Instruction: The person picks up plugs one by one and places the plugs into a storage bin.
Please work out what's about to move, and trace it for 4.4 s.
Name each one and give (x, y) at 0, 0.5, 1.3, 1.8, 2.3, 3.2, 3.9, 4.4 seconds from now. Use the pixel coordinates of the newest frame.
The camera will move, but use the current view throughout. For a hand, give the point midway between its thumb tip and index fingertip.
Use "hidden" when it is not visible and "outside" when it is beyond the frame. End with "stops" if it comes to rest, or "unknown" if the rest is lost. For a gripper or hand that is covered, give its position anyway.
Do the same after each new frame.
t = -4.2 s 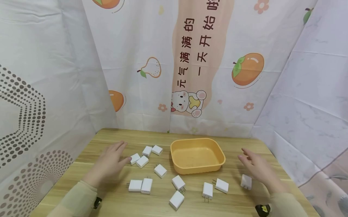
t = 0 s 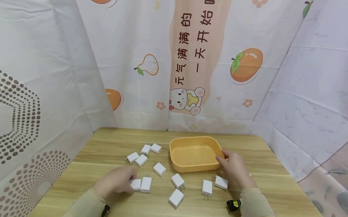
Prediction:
white plug: (135, 184) (135, 184) (145, 161) (158, 158) (175, 150) (185, 151) (188, 154) (188, 160)
left hand: (133, 189) (133, 189) (146, 165) (159, 162) (178, 154) (186, 156) (188, 158) (189, 157)

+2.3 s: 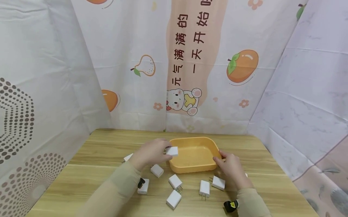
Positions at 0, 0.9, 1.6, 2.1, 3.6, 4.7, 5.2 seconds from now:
white plug: (172, 151) (182, 152) (186, 155) (185, 161) stops
left hand: (175, 155) (184, 156) (185, 159) (187, 158) (162, 157) (145, 156) (142, 161)

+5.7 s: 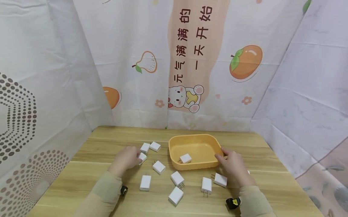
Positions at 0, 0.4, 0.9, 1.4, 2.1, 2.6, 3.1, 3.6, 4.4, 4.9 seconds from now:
white plug: (142, 158) (143, 158) (143, 159) (143, 160) (149, 152) (152, 152) (156, 153) (172, 152) (189, 152) (186, 156)
left hand: (141, 162) (140, 163) (141, 165) (141, 165) (149, 155) (153, 155) (158, 157) (174, 156) (190, 158) (189, 157)

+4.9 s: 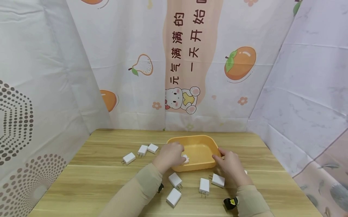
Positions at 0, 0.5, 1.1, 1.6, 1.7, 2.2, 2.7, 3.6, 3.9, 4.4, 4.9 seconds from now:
white plug: (183, 157) hidden hidden (177, 162) stops
left hand: (187, 158) (187, 157) (186, 156) (180, 154) (178, 154) (170, 153) (158, 151) (143, 148) (141, 148) (137, 148) (136, 149)

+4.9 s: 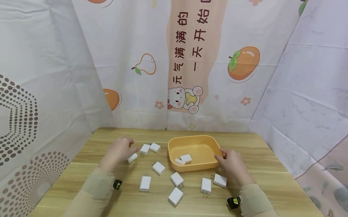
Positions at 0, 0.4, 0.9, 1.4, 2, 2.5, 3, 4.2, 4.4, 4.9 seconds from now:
white plug: (132, 158) (132, 158) (133, 156) (133, 156) (134, 157) (134, 157) (136, 148) (145, 141) (147, 141) (160, 143)
left hand: (138, 147) (136, 153) (133, 160) (133, 161) (134, 159) (134, 159) (139, 152) (147, 144) (149, 145) (165, 145)

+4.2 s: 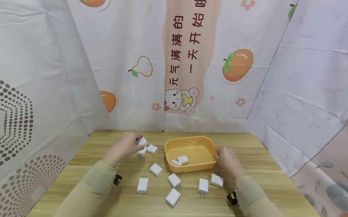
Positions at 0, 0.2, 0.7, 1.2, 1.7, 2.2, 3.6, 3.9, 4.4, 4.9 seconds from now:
white plug: (142, 142) (144, 142) (157, 144) (172, 146) (176, 148) (179, 152) (182, 156) (182, 156) stops
left hand: (144, 146) (146, 146) (162, 146) (176, 148) (180, 150) (182, 155) (187, 156) (186, 155) (180, 150) (165, 145)

